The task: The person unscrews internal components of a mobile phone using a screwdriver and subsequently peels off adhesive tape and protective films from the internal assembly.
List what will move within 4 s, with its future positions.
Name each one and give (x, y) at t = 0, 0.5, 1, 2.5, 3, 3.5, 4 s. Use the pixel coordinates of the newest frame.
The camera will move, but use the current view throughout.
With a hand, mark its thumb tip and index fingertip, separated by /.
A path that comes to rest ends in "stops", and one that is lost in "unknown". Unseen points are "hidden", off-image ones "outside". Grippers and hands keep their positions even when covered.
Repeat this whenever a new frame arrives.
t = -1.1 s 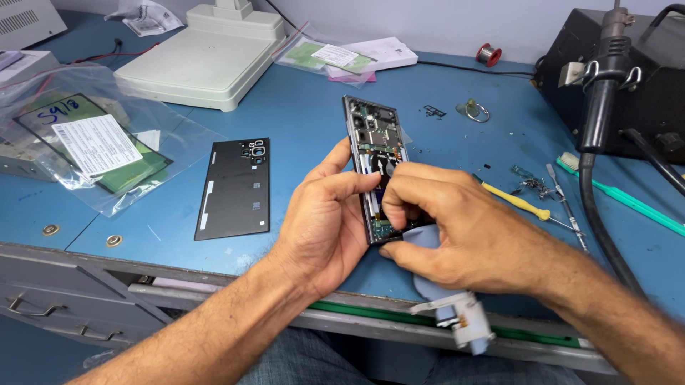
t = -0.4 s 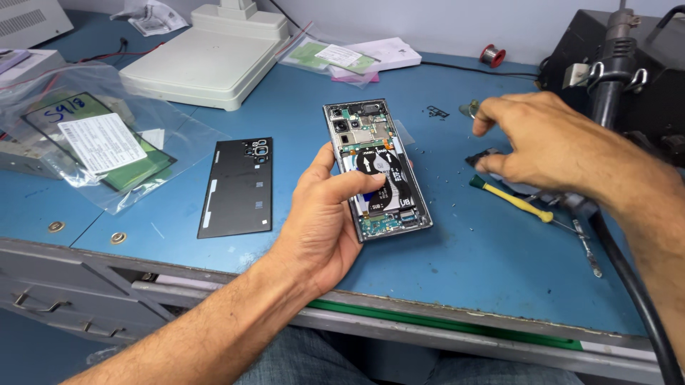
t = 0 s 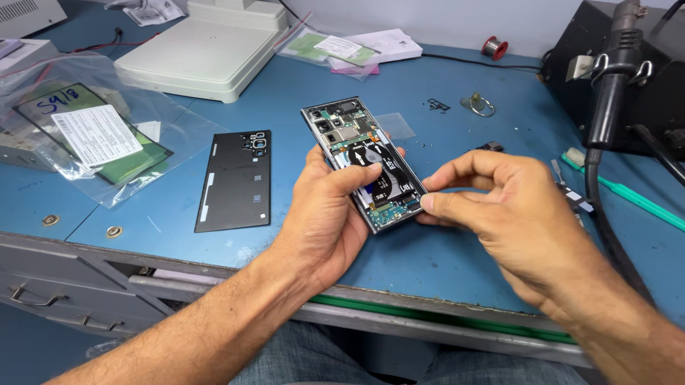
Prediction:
opened smartphone with exposed internals: (365, 163) (366, 161) (365, 159) (408, 195) (408, 199) (412, 202) (415, 213)
left hand: (375, 166)/(363, 133) (377, 164)/(369, 143) (377, 161)/(379, 152) (410, 190)/(419, 180) (410, 195)/(419, 184) (413, 205)/(420, 188) (415, 212)/(427, 198)
right hand: (432, 197)/(429, 187) (439, 189)/(435, 173) (435, 189)/(428, 174) (435, 158)/(431, 146) (434, 173)/(427, 163) (432, 170)/(429, 164) (438, 166)/(432, 163)

